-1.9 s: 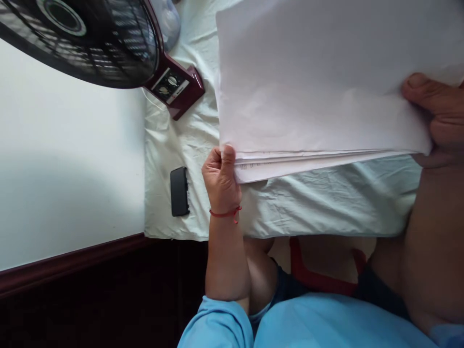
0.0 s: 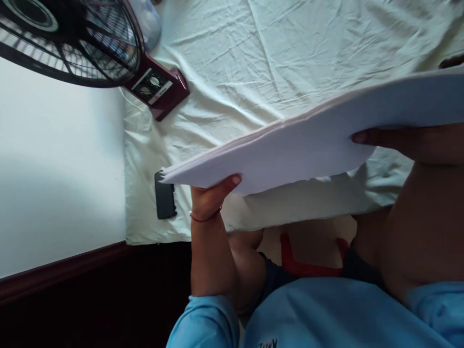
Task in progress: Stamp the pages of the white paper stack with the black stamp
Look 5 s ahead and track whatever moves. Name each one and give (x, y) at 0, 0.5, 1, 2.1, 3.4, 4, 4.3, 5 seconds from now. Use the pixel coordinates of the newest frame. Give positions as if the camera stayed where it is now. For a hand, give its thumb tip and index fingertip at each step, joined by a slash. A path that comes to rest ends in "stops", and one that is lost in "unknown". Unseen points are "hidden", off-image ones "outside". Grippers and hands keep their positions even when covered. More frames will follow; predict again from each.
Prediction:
white paper stack: (308, 140) (311, 125) (334, 117) (328, 122) (329, 113) (331, 107) (338, 74) (311, 107)
left hand: (235, 180)/(220, 162) (239, 171)/(230, 158) (233, 150)/(229, 145) (232, 149)/(235, 149) (234, 147)/(238, 148) (238, 147)/(239, 149) (219, 136)/(226, 143) (234, 142)/(227, 163)

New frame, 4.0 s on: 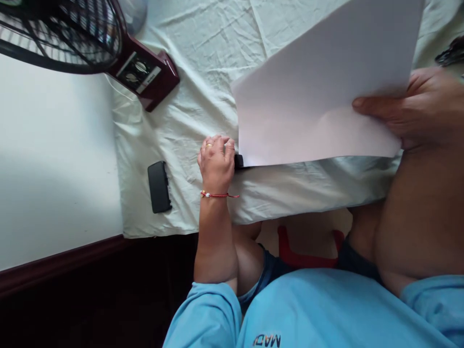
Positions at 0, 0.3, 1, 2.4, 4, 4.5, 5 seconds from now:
white paper stack: (326, 97) (333, 59) (303, 96) (314, 81) (281, 113) (283, 153) (295, 118)
left hand: (231, 141)/(233, 142) (209, 129)/(217, 135) (223, 135)/(219, 157) (226, 143)/(221, 153) (212, 168)/(202, 160) (225, 186)/(230, 176) (226, 168)/(226, 165)
right hand: (349, 109)/(358, 110) (375, 71)/(393, 55) (345, 95)/(353, 88) (360, 87)/(370, 75) unknown

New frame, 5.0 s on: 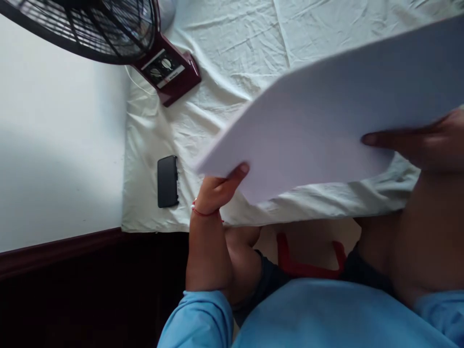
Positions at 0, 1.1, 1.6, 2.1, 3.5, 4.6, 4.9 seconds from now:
white paper stack: (323, 124) (323, 109) (332, 121) (317, 79) (360, 110) (353, 103) (349, 97)
left hand: (248, 166)/(245, 164) (247, 153)/(244, 150) (260, 169)/(248, 156) (242, 150)/(248, 159) (243, 150)/(245, 153) (249, 152)/(245, 140) (239, 144)/(240, 142)
right hand: (363, 140)/(377, 126) (368, 138)/(392, 124) (368, 149)/(381, 127) (373, 138)/(393, 125) (380, 138)/(383, 133) (371, 130)/(379, 127) unknown

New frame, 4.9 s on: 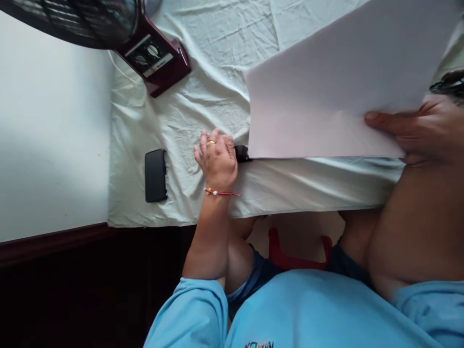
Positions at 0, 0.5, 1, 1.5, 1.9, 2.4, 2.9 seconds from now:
white paper stack: (336, 95) (328, 82) (320, 81) (329, 64) (326, 67) (324, 67) (321, 73)
left hand: (228, 140)/(230, 138) (201, 114)/(236, 129) (235, 123)/(229, 146) (243, 129)/(231, 145) (227, 122)/(227, 149) (215, 116)/(229, 144) (219, 122)/(224, 143)

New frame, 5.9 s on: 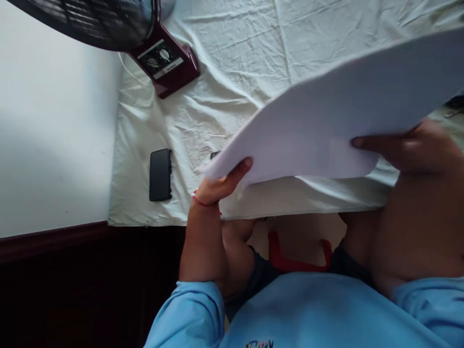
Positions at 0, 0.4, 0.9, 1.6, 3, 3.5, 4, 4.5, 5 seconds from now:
white paper stack: (323, 124) (334, 122) (335, 123) (328, 112) (343, 89) (331, 90) (325, 85) (335, 85) (335, 87)
black stapler-like stamp: (215, 156) (215, 156) (215, 156) (235, 155) (238, 153) hidden hidden hidden hidden
right hand: (352, 147)/(363, 131) (353, 140)/(361, 136) (358, 139)/(359, 134) (349, 133)/(353, 129) (366, 108)/(376, 102) (364, 112)/(377, 102) (366, 103)/(380, 96) (370, 98)/(381, 99) (370, 101)/(385, 100)

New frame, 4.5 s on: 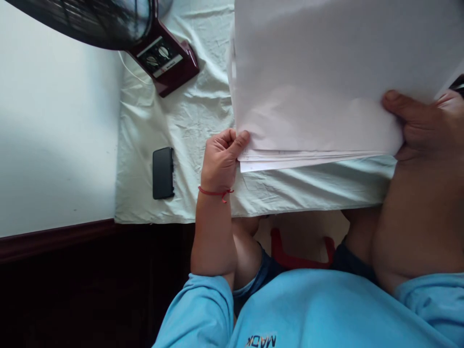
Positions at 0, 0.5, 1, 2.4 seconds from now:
white paper stack: (337, 77) (337, 79) (333, 79) (330, 87)
left hand: (253, 126)/(242, 148) (256, 137)/(252, 146) (254, 142)/(236, 162) (234, 123)/(241, 144)

